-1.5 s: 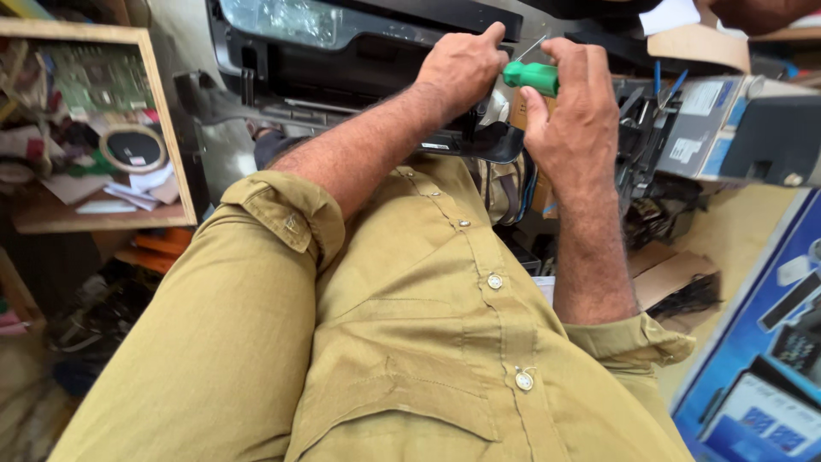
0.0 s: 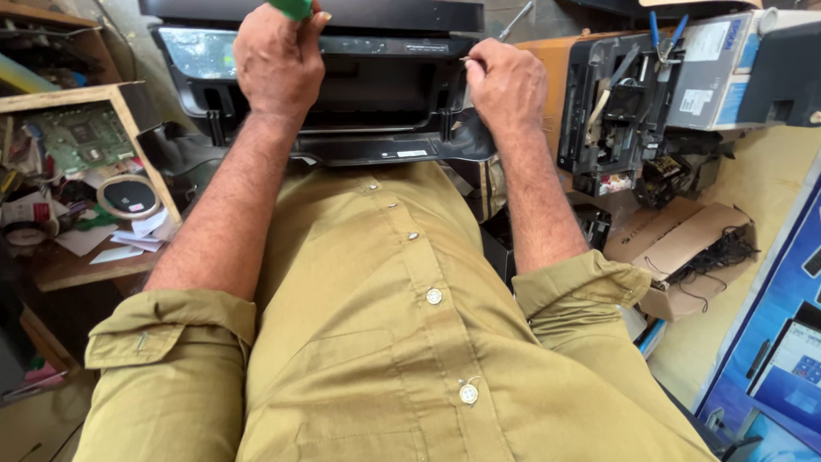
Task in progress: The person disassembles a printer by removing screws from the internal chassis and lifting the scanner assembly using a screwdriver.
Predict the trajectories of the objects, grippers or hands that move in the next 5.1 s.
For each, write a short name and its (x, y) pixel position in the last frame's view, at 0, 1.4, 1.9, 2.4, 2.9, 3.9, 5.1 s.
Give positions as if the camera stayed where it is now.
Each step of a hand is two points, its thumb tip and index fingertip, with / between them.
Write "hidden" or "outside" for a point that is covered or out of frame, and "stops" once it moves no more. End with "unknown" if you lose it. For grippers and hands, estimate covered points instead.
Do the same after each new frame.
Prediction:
green-handled screwdriver: (290, 10) (295, 5) outside outside (143, 24) (251, 389) (317, 356)
left hand: (320, 12)/(313, 15) (331, 8)/(324, 4) (335, 6)/(325, 5) (333, 8)/(322, 6) (303, 69)/(307, 61) (252, 436)/(275, 408) (253, 380)/(272, 359)
right hand: (471, 58)/(473, 58) (456, 65)/(466, 69) (456, 57)/(470, 69) (455, 63)/(464, 65) (433, 78)/(430, 78) (259, 443)/(281, 425) (337, 371)/(315, 355)

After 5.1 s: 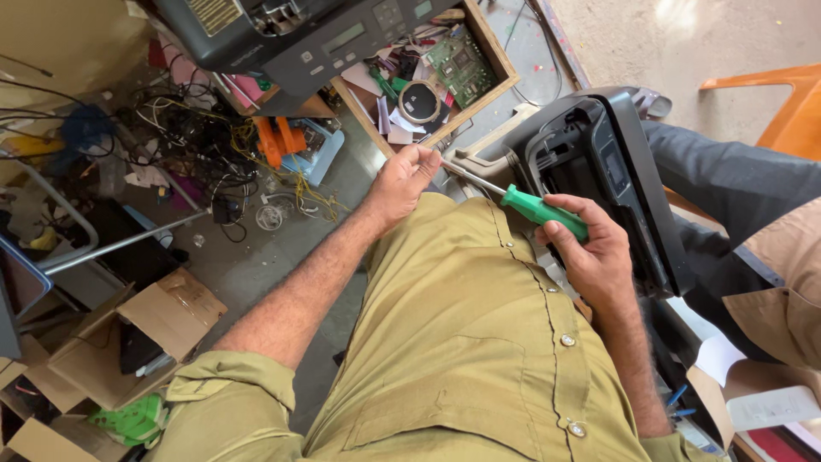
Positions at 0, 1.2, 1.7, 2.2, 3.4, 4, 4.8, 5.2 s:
green-handled screwdriver: (523, 204) (524, 186) (568, 178) (594, 179) (598, 217) (598, 210) stops
left hand: (436, 156)/(440, 167) (441, 134)/(437, 165) (385, 63)/(409, 79) (374, 59)/(376, 58) (400, 19)/(394, 17) (411, 34)/(405, 31) (387, 44)/(382, 41) (419, 35)/(417, 32)
right hand: (548, 225)/(549, 201) (553, 209)/(555, 185) (594, 207)/(600, 185) (615, 207)/(625, 186) (601, 248)/(611, 232) (602, 241)/(612, 226) (603, 233)/(614, 217) (603, 234)/(614, 217)

